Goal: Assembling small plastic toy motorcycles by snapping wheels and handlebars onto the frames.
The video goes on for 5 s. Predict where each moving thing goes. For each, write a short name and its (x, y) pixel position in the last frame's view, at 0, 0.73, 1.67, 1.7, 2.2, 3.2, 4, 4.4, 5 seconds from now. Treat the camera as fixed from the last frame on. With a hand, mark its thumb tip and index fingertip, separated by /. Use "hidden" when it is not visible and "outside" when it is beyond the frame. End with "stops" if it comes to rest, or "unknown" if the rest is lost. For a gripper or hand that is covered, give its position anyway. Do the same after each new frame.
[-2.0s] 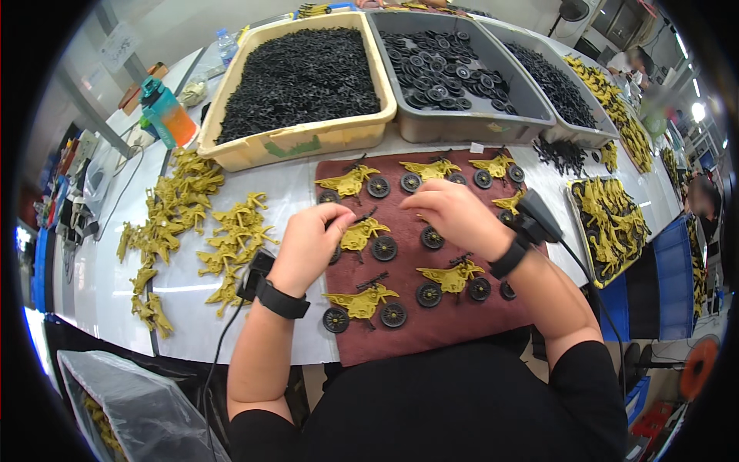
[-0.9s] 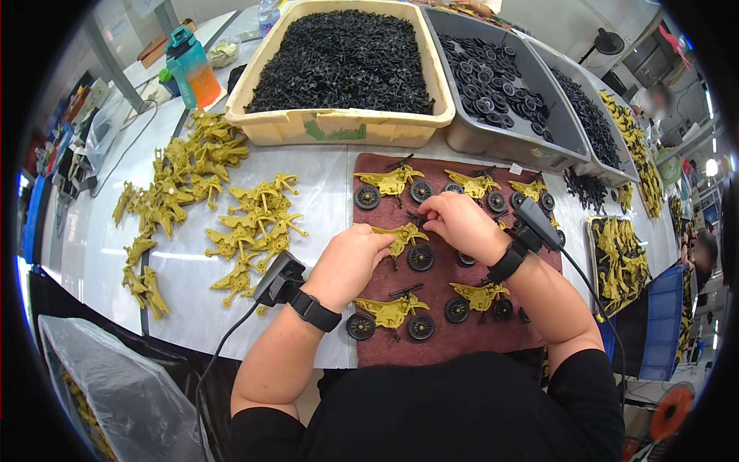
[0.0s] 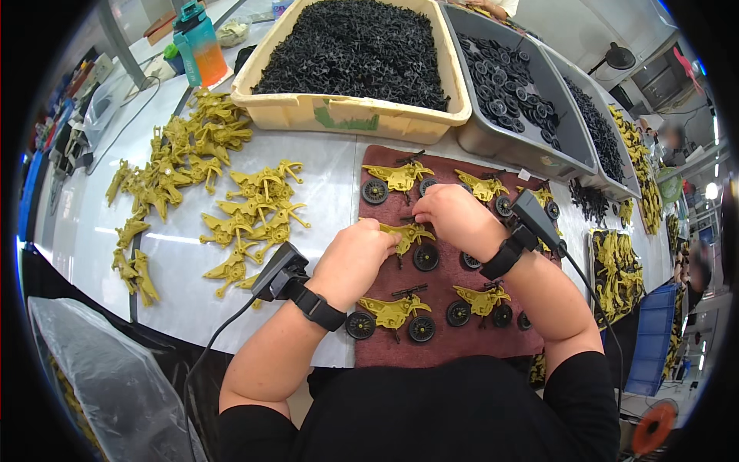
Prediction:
yellow plastic frame half: hidden hidden hidden hidden hidden hidden (390, 289) (396, 307) (400, 307)
left hand: (391, 252)/(396, 240) (388, 249)/(393, 238) (383, 246)/(388, 230) (382, 245)/(386, 229) (277, 171)/(290, 179) (247, 181)/(259, 159) (366, 316)/(386, 281) (381, 326)/(393, 302) (380, 322)/(392, 301)
right hand: (423, 220)/(420, 219) (419, 227)/(419, 224) (527, 273)/(524, 265) (532, 277)/(529, 268) (564, 295)/(560, 290) (537, 302)/(535, 296) (456, 326)/(454, 303) (434, 328)/(431, 307) (438, 324)/(431, 309)

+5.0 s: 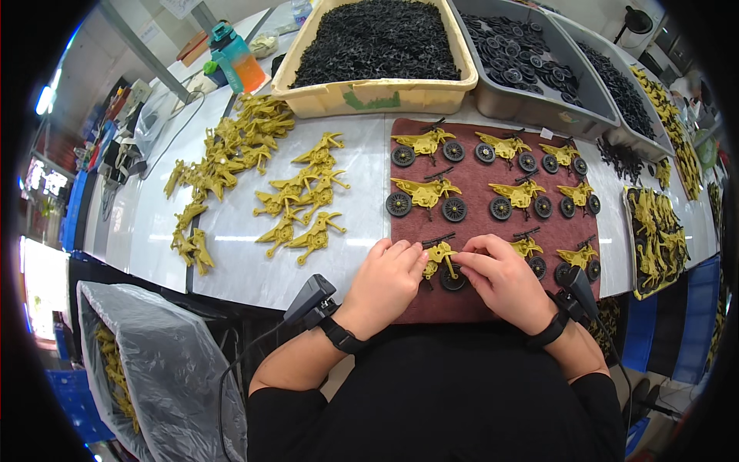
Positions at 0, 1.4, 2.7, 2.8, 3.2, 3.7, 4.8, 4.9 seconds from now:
yellow toy motorcycle with black wheels: (432, 261) (449, 276) (461, 252) (468, 272) (473, 291) (448, 294) (436, 264) (436, 264)
yellow plastic frame half: (432, 259) (447, 277) (460, 252) (467, 272) (474, 295) (449, 295) (437, 262) (437, 262)
left hand: (416, 278)/(426, 255) (441, 299)/(443, 272) (439, 279)/(445, 253) (444, 296)/(452, 267) (453, 308)/(459, 285) (428, 277)/(433, 244) (423, 281)/(388, 228) outside/(336, 387)
right hand: (467, 273)/(459, 258) (470, 309)/(465, 261) (464, 290)/(478, 270) (463, 310)/(486, 261) (467, 304)/(473, 272) (474, 302)/(459, 300) (524, 250)/(531, 223) (525, 257)/(525, 236)

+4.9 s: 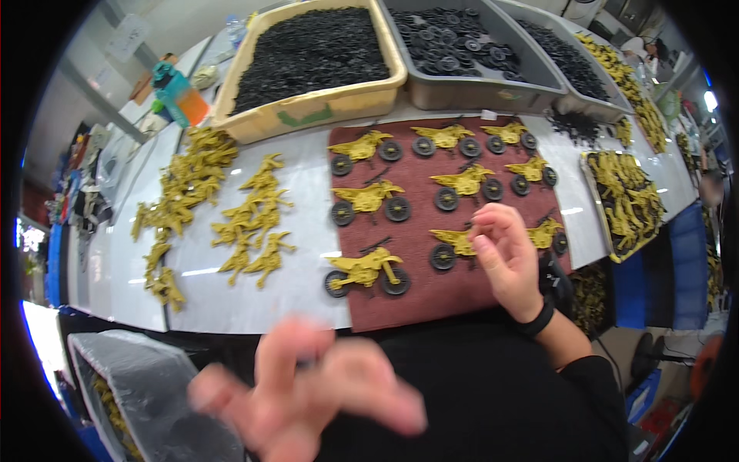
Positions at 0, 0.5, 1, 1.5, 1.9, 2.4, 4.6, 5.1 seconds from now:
left hand: outside/(239, 382) outside unknown
right hand: (477, 243)/(474, 222) (489, 255)/(485, 242) (481, 250)/(478, 243) (483, 252)/(478, 243) (481, 256)/(475, 247) (475, 260)/(471, 252) stops

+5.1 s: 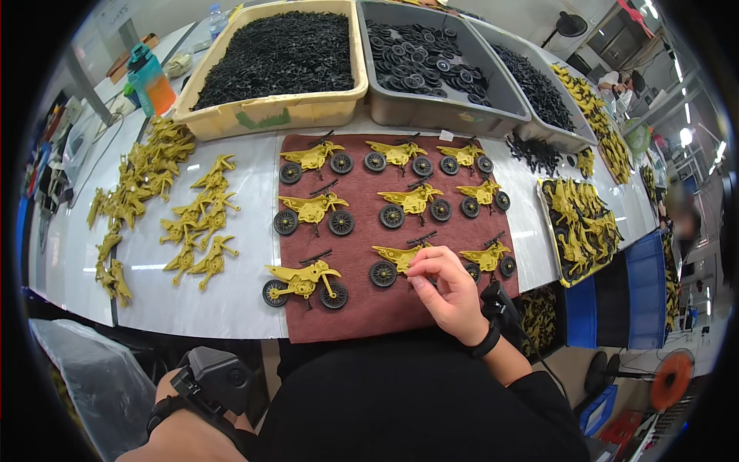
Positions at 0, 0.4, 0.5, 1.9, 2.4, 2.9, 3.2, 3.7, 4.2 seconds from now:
yellow plastic frame half: (211, 261) (211, 261) (211, 261) (211, 261) (211, 261) (230, 268) (412, 261) (434, 257) (428, 256)
right hand: (413, 284)/(410, 276) (413, 282)/(410, 274) (417, 282)/(414, 274) (409, 290)/(405, 281) (423, 280)/(421, 274) (462, 262)/(460, 254) (471, 267)/(470, 259) (469, 268)/(467, 260) (462, 270)/(461, 262)

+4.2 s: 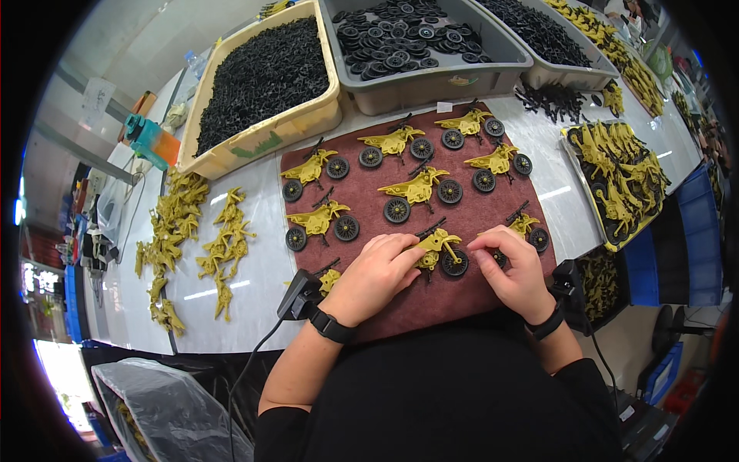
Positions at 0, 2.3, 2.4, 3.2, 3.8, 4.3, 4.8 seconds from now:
yellow toy motorcycle with black wheels: (431, 253) (421, 256) (423, 268) (419, 264) (416, 251) stops
yellow plastic frame half: (432, 249) (420, 256) (423, 267) (418, 265) (416, 249) stops
yellow plastic frame half: (223, 298) (223, 298) (223, 298) (223, 298) (239, 317) (520, 226) (521, 232)
left hand: (412, 275)/(422, 251) (407, 284)/(424, 271) (414, 296)/(411, 253) (327, 266)/(303, 241) (245, 336)/(232, 325) (496, 251)/(500, 218) (498, 256)/(504, 230)
right hand: (479, 255)/(475, 248) (457, 255)/(443, 232) (443, 271)/(432, 245) (438, 261)/(444, 224) (494, 216)/(494, 195) (549, 220)/(550, 205) (557, 223)/(555, 212)

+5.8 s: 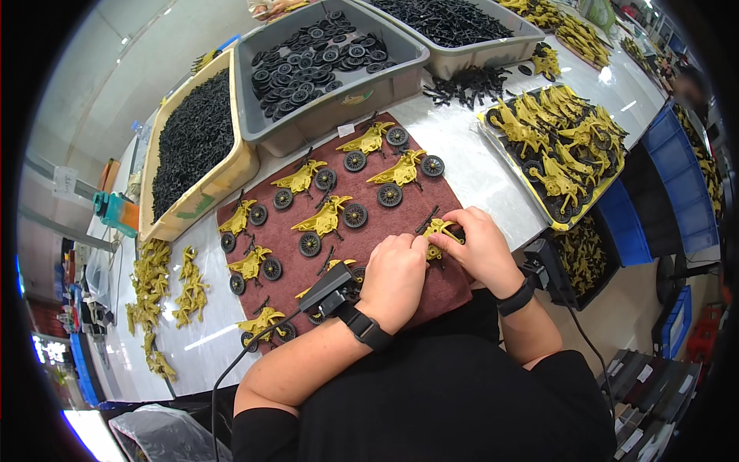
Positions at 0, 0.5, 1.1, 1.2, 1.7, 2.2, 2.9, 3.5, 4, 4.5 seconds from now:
yellow toy motorcycle with black wheels: (436, 237) (441, 259) (443, 279) (443, 276) (423, 254) (420, 265) (394, 262) stops
yellow plastic frame half: (436, 234) (442, 261) (441, 283) (441, 280) (421, 255) (419, 267) (380, 264) stops
yellow plastic frame half: hidden hidden hidden hidden hidden hidden hidden hidden (190, 310) (222, 298)
left hand: (422, 266)/(419, 253) (428, 284)/(427, 263) (432, 302)/(431, 274) (429, 299)/(429, 270) (394, 283)/(420, 251) (407, 277)/(407, 257) (206, 302)/(196, 291) (186, 313)/(186, 293) (194, 322)/(187, 306) (214, 311)/(214, 294)
right hand: (435, 239)/(448, 220) (460, 263)/(454, 223) (439, 297)/(441, 265) (438, 295)/(441, 263) (449, 253)/(430, 233) (433, 270)/(426, 244) (452, 202)/(461, 180) (405, 212)/(405, 198) (385, 220)/(384, 205) (307, 248)/(305, 234)

